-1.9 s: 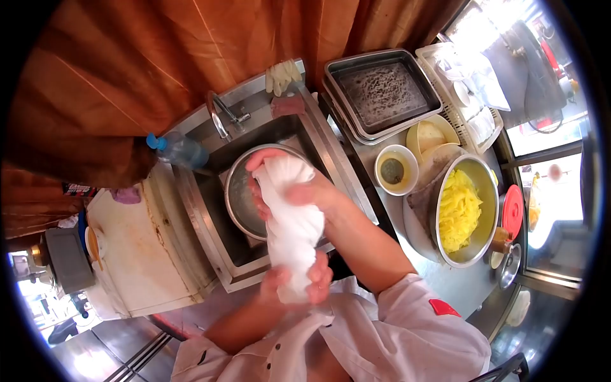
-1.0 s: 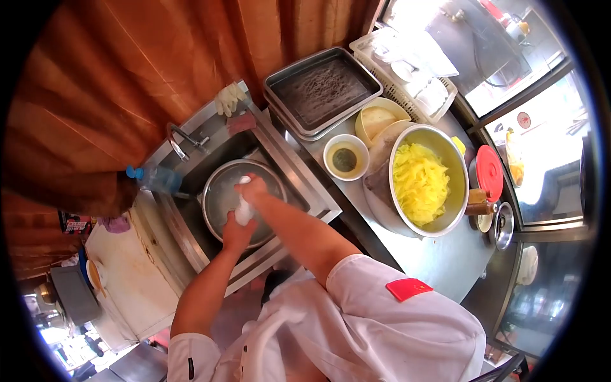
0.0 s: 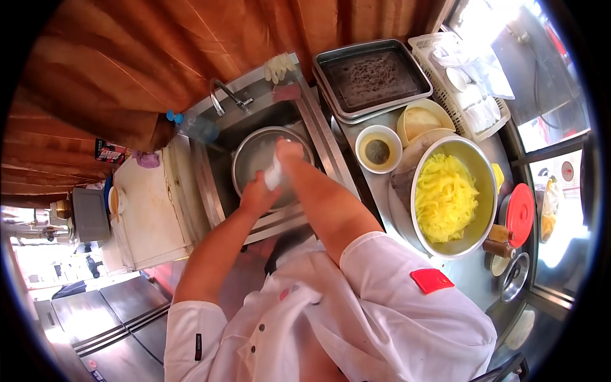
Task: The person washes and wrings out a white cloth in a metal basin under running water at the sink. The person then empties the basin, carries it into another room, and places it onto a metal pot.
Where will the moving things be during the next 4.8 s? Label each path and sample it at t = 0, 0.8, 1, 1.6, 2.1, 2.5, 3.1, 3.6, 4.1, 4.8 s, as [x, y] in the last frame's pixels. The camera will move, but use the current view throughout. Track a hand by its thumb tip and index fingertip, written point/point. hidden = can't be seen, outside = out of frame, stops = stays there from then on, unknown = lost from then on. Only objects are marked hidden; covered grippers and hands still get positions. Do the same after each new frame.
white cloth: [275, 172] [301, 183] [331, 224] [361, 277] [376, 312] [364, 342] [354, 348] [359, 331] stops
left hand: [277, 187]/[263, 178] [248, 191]/[251, 192] [255, 199]/[257, 199] [243, 184]/[244, 186] [251, 192]/[252, 195] [260, 114]/[246, 105] [260, 137]/[266, 141] [251, 181]/[250, 178] [246, 188]/[247, 192] [246, 155]/[244, 151]
right hand: [281, 137]/[286, 147] [338, 149]/[326, 156] [383, 197]/[367, 200] [412, 265]/[398, 267] [412, 296]/[403, 300] [391, 327]/[387, 328] [382, 337]/[378, 339] [374, 324]/[384, 331] [372, 328]/[380, 337] [372, 328]/[379, 336]

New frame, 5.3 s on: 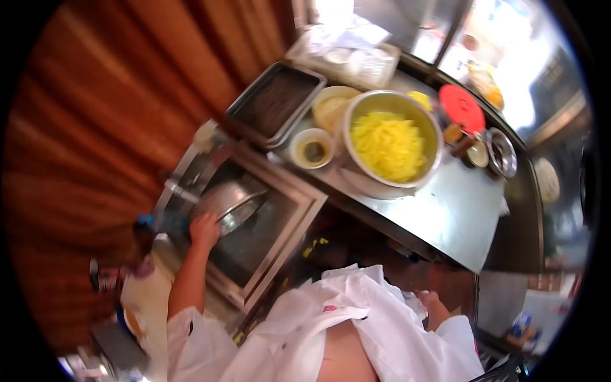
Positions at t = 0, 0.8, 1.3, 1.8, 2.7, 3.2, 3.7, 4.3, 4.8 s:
white cloth: [415, 306] [422, 282] [420, 289] [395, 299] [407, 347] [409, 348] [410, 349] [413, 356] [406, 353]
large steel basin: [228, 207] [216, 239] [246, 234] [210, 236] [251, 262] [266, 268] [260, 271] [251, 269] [290, 218]
left hand: [216, 224]/[215, 218] [193, 255]/[188, 251] [240, 279]/[237, 276] [194, 266]/[188, 260] [232, 286]/[230, 285] [249, 291]/[249, 293] [251, 301]/[250, 304] [220, 295]/[214, 290] [256, 258]/[247, 245]
right hand: [414, 293]/[423, 294] [422, 276]/[427, 273] [417, 282]/[422, 277] [402, 294]/[412, 291] [413, 342]/[417, 340] [406, 364]/[406, 364] [416, 344]/[416, 345] [412, 348]/[415, 347] [408, 349]/[412, 348]

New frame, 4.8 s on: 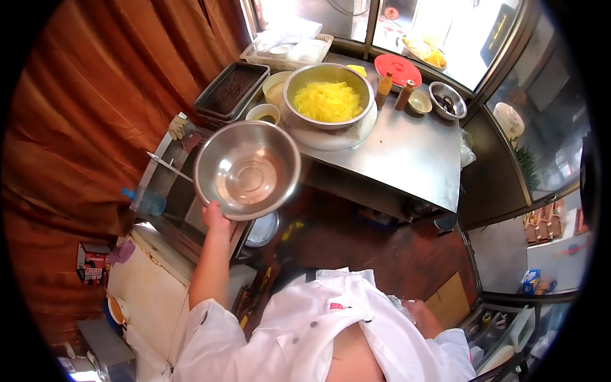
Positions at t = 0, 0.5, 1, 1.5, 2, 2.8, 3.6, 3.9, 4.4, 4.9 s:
white cloth: [401, 308] [392, 306] [381, 304] [369, 301] [360, 308] [383, 370] [490, 357] [531, 315] [554, 263] [548, 244]
large steel basin: [247, 170] [263, 167] [264, 168] [264, 168] [262, 168] [440, 282] [515, 297] [533, 269] [552, 225] [553, 168]
left hand: [218, 202]/[211, 195] [211, 190]/[216, 192] [178, 166]/[179, 165] [177, 172]/[178, 170] [218, 185]/[223, 186] [411, 301]/[413, 295] [527, 285]/[525, 285] [546, 261]/[545, 261] [556, 218]/[555, 219] [555, 163]/[555, 164]
right hand: [401, 301]/[406, 301] [368, 288]/[374, 291] [362, 283]/[369, 287] [373, 295]/[380, 301] [377, 297]/[387, 303] [397, 371]/[396, 372] [491, 365]/[486, 370] [534, 317]/[531, 319] [559, 267]/[556, 268] [552, 240]/[550, 242]

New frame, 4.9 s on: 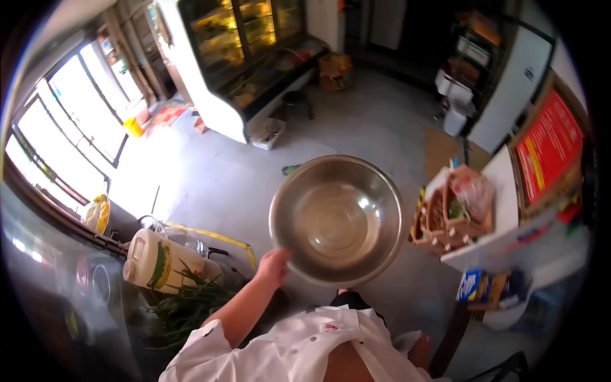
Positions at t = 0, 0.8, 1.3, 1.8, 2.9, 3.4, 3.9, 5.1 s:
white cloth: [406, 342] [288, 137] [207, 109] [164, 87] [161, 91] [162, 86] [148, 85] [151, 73]
large steel basin: [338, 221] [186, 127] [144, 112] [139, 98] [141, 75] [155, 69] [171, 67] [205, 63]
left hand: [287, 250]/[288, 252] [168, 144]/[168, 146] [137, 120]/[137, 120] [129, 104]/[129, 104] [131, 77]/[132, 78] [145, 69]/[146, 71] [165, 63]/[165, 65] [200, 59]/[201, 61]
right hand: [419, 330]/[419, 330] [288, 127]/[298, 128] [205, 106]/[212, 106] [165, 81]/[170, 82] [161, 89]/[166, 89] [161, 86]/[164, 87] [151, 83]/[149, 87] [150, 72]/[146, 74]

